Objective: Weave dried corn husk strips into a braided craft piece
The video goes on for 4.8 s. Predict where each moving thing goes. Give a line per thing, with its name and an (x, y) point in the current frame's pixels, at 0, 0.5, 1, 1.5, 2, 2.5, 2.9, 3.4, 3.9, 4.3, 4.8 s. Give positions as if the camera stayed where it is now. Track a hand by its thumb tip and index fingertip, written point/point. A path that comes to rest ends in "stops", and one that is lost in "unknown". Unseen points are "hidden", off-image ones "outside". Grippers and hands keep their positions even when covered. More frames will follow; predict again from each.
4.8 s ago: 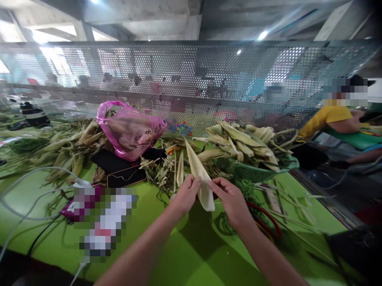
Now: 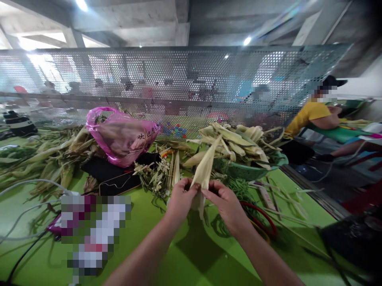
pale dried corn husk strips: (204, 172) (191, 175) (189, 164) (199, 166) (203, 171) (202, 171) (202, 172) (201, 171) (223, 163) (199, 168) (198, 167)
left hand: (200, 184)/(197, 187) (178, 172)/(173, 177) (188, 176)/(184, 182) (197, 179)/(196, 186) (203, 185)/(201, 187) (200, 184)/(198, 186) (201, 183)/(195, 188) (183, 174)/(178, 180) (189, 177)/(187, 183) (195, 180)/(198, 183) (201, 183)/(200, 188)

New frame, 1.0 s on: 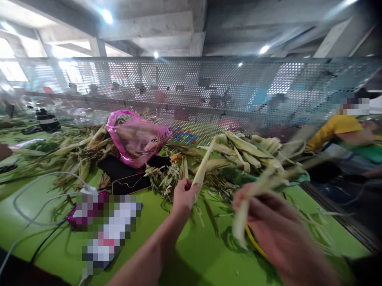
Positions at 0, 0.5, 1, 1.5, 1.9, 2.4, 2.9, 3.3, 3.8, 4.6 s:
pale dried corn husk strips: (202, 171) (211, 174) (215, 180) (215, 179) (215, 180) (215, 179) (238, 174) (211, 176) (211, 175) (217, 186)
left hand: (199, 183)/(195, 188) (209, 187)/(208, 194) (215, 194)/(212, 195) (212, 192)/(209, 194) (213, 192)/(207, 196) (194, 180)/(188, 186) (201, 184)/(197, 190) (207, 188)/(210, 191) (213, 192)/(211, 197) (220, 207)/(223, 202)
right hand: (235, 198)/(232, 194) (211, 193)/(212, 194) (212, 196)/(212, 193) (212, 196)/(211, 196) (214, 197)/(207, 190) (231, 205)/(225, 199) unknown

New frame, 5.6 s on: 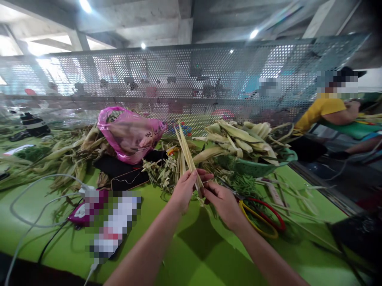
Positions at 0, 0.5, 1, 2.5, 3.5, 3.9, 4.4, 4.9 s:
pale dried corn husk strips: (190, 162) (192, 161) (187, 163) (177, 163) (174, 160) (174, 164) (175, 164) (182, 165)
red and yellow handled scissors: (254, 211) (254, 211) (254, 211) (251, 219) (259, 200) (209, 189) (211, 195) (211, 195)
left hand: (199, 170)/(204, 173) (197, 169)/(200, 178) (193, 166)/(195, 173) (180, 161)/(179, 168) (179, 161)/(178, 168) (178, 161)/(177, 168) (179, 162)/(178, 169) (185, 166)/(184, 173)
right hand: (201, 189)/(200, 193) (195, 190)/(194, 200) (193, 203)/(194, 211) (237, 204)/(232, 204) (262, 205)/(251, 192) (211, 192)/(211, 183) (239, 211)/(238, 211) (248, 219)/(246, 220)

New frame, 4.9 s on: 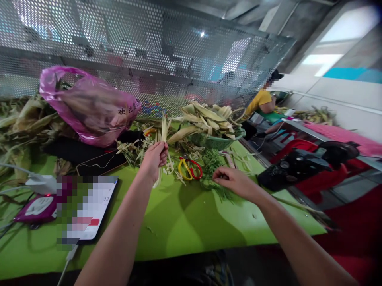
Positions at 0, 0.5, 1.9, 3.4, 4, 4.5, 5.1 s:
pale dried corn husk strips: (164, 141) (163, 141) (161, 143) (185, 152) (178, 149) (183, 155) (180, 143)
thin green tying string: hidden (221, 186) (181, 158) (191, 148) (182, 151) (183, 157) (179, 155)
left hand: (166, 142)/(166, 149) (166, 142)/(166, 148) (164, 139)/(164, 146) (179, 156)/(182, 162) (182, 148)/(183, 154) (183, 159)/(184, 165) (177, 151)/(177, 157)
right hand: (215, 180)/(214, 181) (223, 185)/(225, 187) (184, 159)/(180, 155) (197, 145)/(196, 147) (190, 148)/(188, 150) (191, 151)/(189, 153) (185, 157)/(184, 161)

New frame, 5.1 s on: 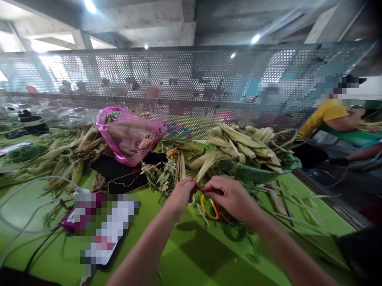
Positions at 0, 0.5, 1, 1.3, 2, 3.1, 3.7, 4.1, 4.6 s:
pale dried corn husk strips: (201, 173) (223, 209) (199, 176) (180, 196) (180, 196) (217, 186) (198, 169) (193, 189) (193, 200)
thin green tying string: (199, 188) (210, 196) (198, 186) (200, 190) (198, 191) (209, 194) (197, 183) (198, 181) (195, 188)
left hand: (197, 181)/(196, 189) (208, 200)/(208, 208) (196, 182)/(193, 189) (197, 190)/(197, 197) (196, 190)/(197, 197) (207, 193)/(208, 199) (196, 177)/(194, 180) (199, 179)/(194, 181) (199, 185)/(196, 185)
right hand: (206, 192)/(205, 195) (212, 188)/(211, 191) (204, 190)/(202, 195) (206, 193)/(204, 198) (204, 193)/(203, 200) (210, 187)/(209, 189) (203, 188)/(202, 189) (205, 186)/(204, 179) (202, 190)/(195, 186)

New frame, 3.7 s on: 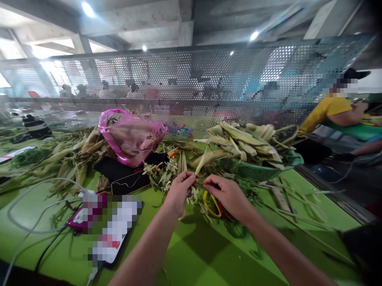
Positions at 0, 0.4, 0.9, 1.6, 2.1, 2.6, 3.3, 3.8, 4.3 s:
pale dried corn husk strips: (199, 168) (195, 187) (196, 198) (210, 174) (190, 212) (191, 216) (195, 226) (195, 231) (194, 226)
thin green tying string: (199, 181) (199, 180) (198, 186) (203, 183) (204, 183) (201, 182) (203, 187) stops
left hand: (197, 175)/(196, 179) (201, 177)/(196, 179) (201, 183)/(198, 183) (209, 186)/(207, 187) (205, 182)/(202, 184) (201, 182)/(199, 184) (200, 188)/(197, 184) (206, 193)/(202, 189) (205, 188)/(200, 188)
right hand: (205, 186)/(204, 187) (207, 184)/(206, 177) (204, 187)/(197, 184) (208, 179)/(206, 181) (209, 183)/(203, 177) (204, 190)/(201, 183) (211, 183)/(208, 185) (209, 183)/(205, 183) (212, 182)/(205, 175)

